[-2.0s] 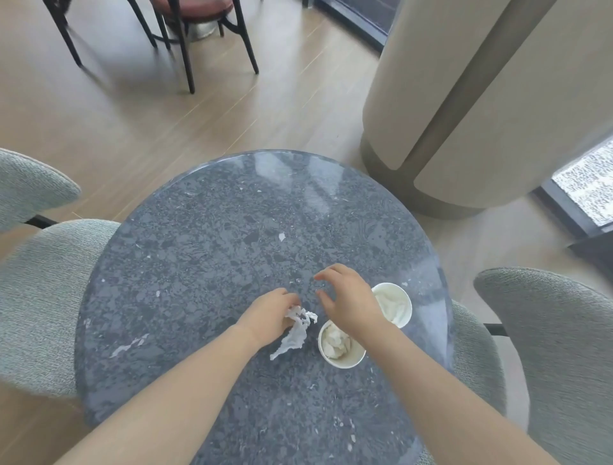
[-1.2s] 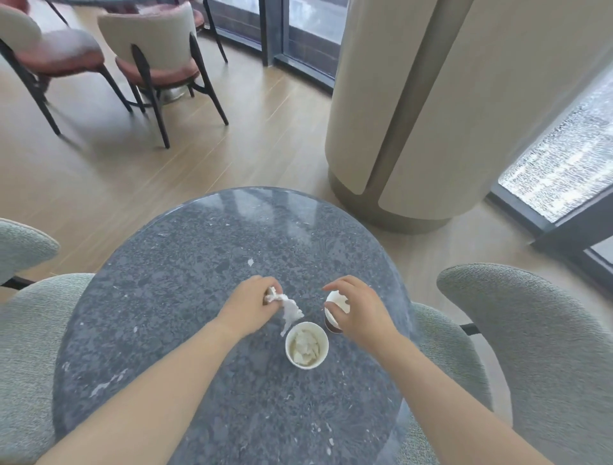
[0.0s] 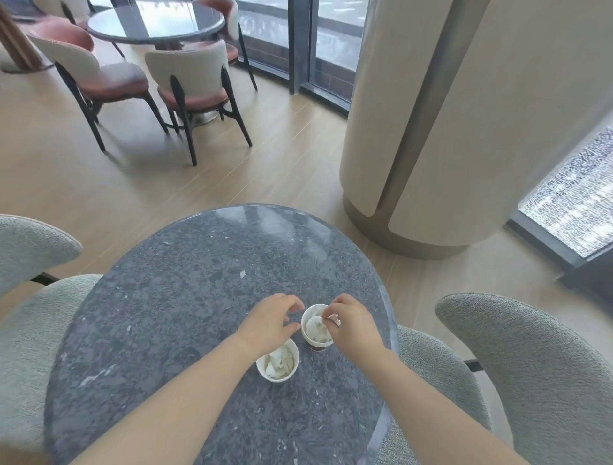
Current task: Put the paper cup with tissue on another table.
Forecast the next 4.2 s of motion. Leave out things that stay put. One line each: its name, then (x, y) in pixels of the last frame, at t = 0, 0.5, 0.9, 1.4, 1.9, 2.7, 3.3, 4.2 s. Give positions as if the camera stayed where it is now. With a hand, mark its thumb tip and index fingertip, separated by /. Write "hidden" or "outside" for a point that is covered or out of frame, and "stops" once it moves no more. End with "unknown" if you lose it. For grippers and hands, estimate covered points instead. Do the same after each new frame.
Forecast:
stack of red paper cups: (278, 361) (278, 361) (287, 360) (284, 357) (284, 351) (263, 316) outside hidden
stack of red paper cups: (318, 327) (318, 327) (319, 329) (321, 331) (320, 330) (300, 304) outside hidden
left hand: (300, 322)/(303, 308) (279, 341)/(289, 329) (286, 357)/(290, 352) (288, 375)/(293, 363) (275, 354)/(284, 345) (254, 312)/(266, 293) outside unknown
right hand: (326, 317)/(324, 316) (323, 338)/(312, 326) (329, 347)/(318, 329) (345, 346)/(327, 322) (340, 348)/(320, 337) (321, 308)/(299, 296) outside unknown

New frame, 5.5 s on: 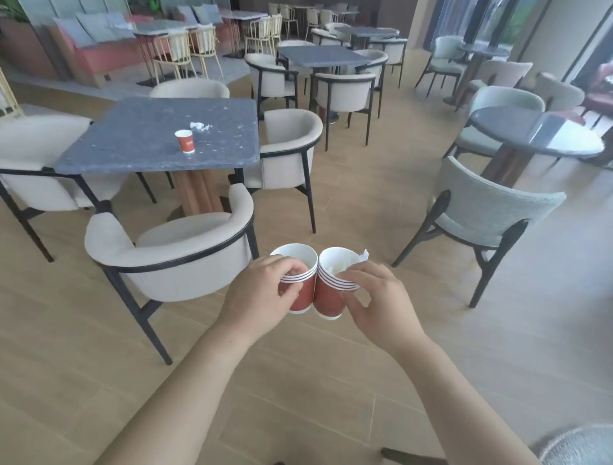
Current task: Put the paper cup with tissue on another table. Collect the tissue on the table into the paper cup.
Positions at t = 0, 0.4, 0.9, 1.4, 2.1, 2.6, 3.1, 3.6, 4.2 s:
stack of red paper cups: (298, 279) (315, 205) (303, 133) (252, 111) (222, 113) (215, 120) stops
stack of red paper cups: (334, 283) (341, 201) (320, 128) (266, 105) (232, 108) (225, 112) stops
long crumpled white tissue: (349, 263) (352, 191) (326, 122) (267, 100) (232, 106) (224, 111) (224, 106) stops
left hand: (296, 284)/(305, 274) (313, 203)/(320, 196) (302, 133)/(306, 128) (255, 109)/(256, 105) (227, 108)/(225, 108) (219, 120)/(222, 118) (214, 110)/(213, 109) (200, 109)/(199, 108) (183, 130)/(177, 129)
right hand: (349, 291)/(337, 276) (351, 209)/(345, 197) (326, 134)/(322, 127) (269, 106)/(267, 104) (236, 110)/(234, 110) (231, 114)/(226, 115) (221, 107)/(217, 108) (208, 105)/(205, 105) (198, 121)/(190, 119)

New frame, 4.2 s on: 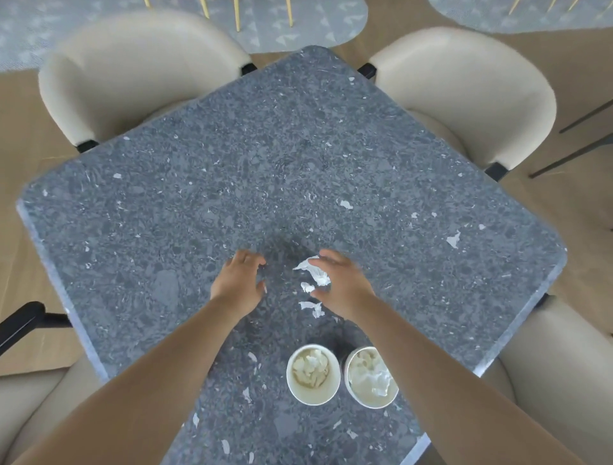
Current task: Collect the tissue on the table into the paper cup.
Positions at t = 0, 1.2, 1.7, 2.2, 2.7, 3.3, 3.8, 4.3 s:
stack of red paper cups: (313, 374) (313, 374) (313, 374) (313, 374) (311, 371) (317, 366) (344, 350) (307, 360)
single red paper cup: (168, 382) (168, 382) (168, 382) (168, 382) (156, 379) (262, 391) (293, 384) (288, 406)
crumpled white tissue piece: (314, 271) (343, 314) (344, 330) (316, 368) (311, 360) hidden hidden (317, 351)
small white tissue wad: hidden (310, 310) (307, 357) hidden hidden hidden hidden hidden
torn white tissue strip: (311, 308) (323, 309) (321, 346) hidden hidden hidden hidden hidden
left hand: (261, 280)/(262, 260) (310, 312)/(317, 307) (319, 360)/(325, 342) (245, 389)/(251, 371) (196, 401)/(202, 367) (254, 395)/(266, 380) (272, 399)/(290, 386) (266, 402)/(266, 358)
right hand: (313, 288)/(309, 258) (340, 312)/(335, 310) (351, 335)/(343, 331) (320, 377)/(313, 356) (303, 405)/(296, 388) (333, 386)/(329, 373) (366, 380)/(362, 368) (329, 406)/(325, 401)

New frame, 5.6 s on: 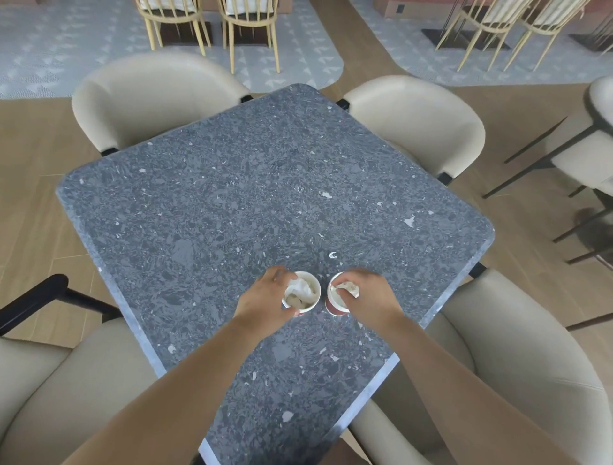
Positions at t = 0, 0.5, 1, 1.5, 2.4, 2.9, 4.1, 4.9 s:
stack of red paper cups: (302, 292) (321, 276) stops
left hand: (297, 306)/(294, 276) (328, 263)/(315, 252) (342, 263)/(321, 259) (340, 263)/(320, 269) (331, 284)/(329, 272) (344, 289)/(346, 273) (335, 288)/(337, 279) (343, 287)/(344, 281)
right hand: (341, 291)/(333, 286) (350, 252)/(345, 244) (337, 255)/(332, 246) (350, 260)/(349, 260) (355, 293)/(350, 282) (364, 284)/(355, 283) (357, 283)/(349, 276) (356, 281)/(351, 276)

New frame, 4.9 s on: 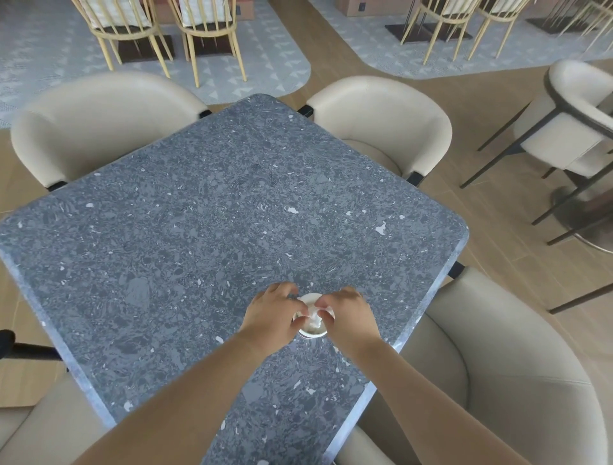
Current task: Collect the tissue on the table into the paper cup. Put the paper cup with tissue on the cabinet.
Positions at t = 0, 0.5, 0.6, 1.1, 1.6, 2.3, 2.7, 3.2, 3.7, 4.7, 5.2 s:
stack of red paper cups: (278, 312) (278, 312) (278, 312) (271, 318) (288, 337) outside hidden hidden hidden hidden hidden
stack of red paper cups: (313, 315) (313, 315) (310, 317) (313, 318) (315, 326) outside outside hidden hidden hidden hidden
left hand: (309, 316)/(311, 308) (296, 316)/(296, 305) (289, 316)/(290, 303) (282, 332)/(281, 323) (282, 331)/(291, 311) outside/(283, 455) outside unknown
right hand: (322, 308)/(317, 302) (321, 324)/(303, 325) (320, 321)/(302, 314) (319, 342)/(315, 331) (327, 329)/(317, 316) outside outside unknown

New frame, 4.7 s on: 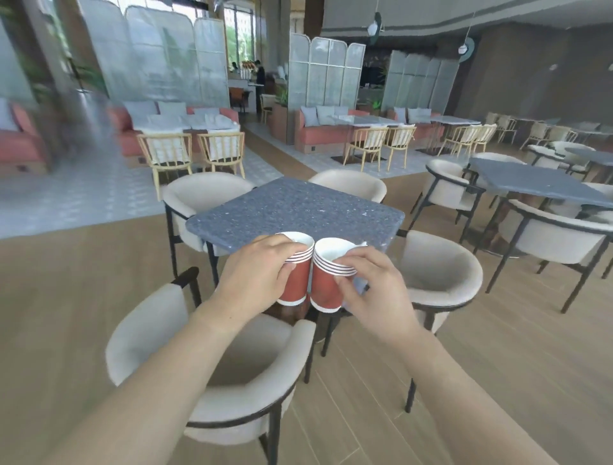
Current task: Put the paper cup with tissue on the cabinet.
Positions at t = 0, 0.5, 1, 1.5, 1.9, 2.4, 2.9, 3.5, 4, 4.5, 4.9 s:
stack of red paper cups: (295, 269) (25, 351) outside outside outside outside outside outside outside outside outside
stack of red paper cups: (330, 274) (87, 336) outside outside outside outside outside outside outside outside outside
long crumpled white tissue: (349, 253) (106, 304) outside outside outside outside outside outside outside outside outside
left hand: (286, 264)/(303, 246) (6, 353)/(40, 319) outside outside outside outside outside outside outside outside outside
right hand: (341, 278)/(338, 264) (102, 337)/(91, 326) outside outside outside outside outside outside outside outside outside

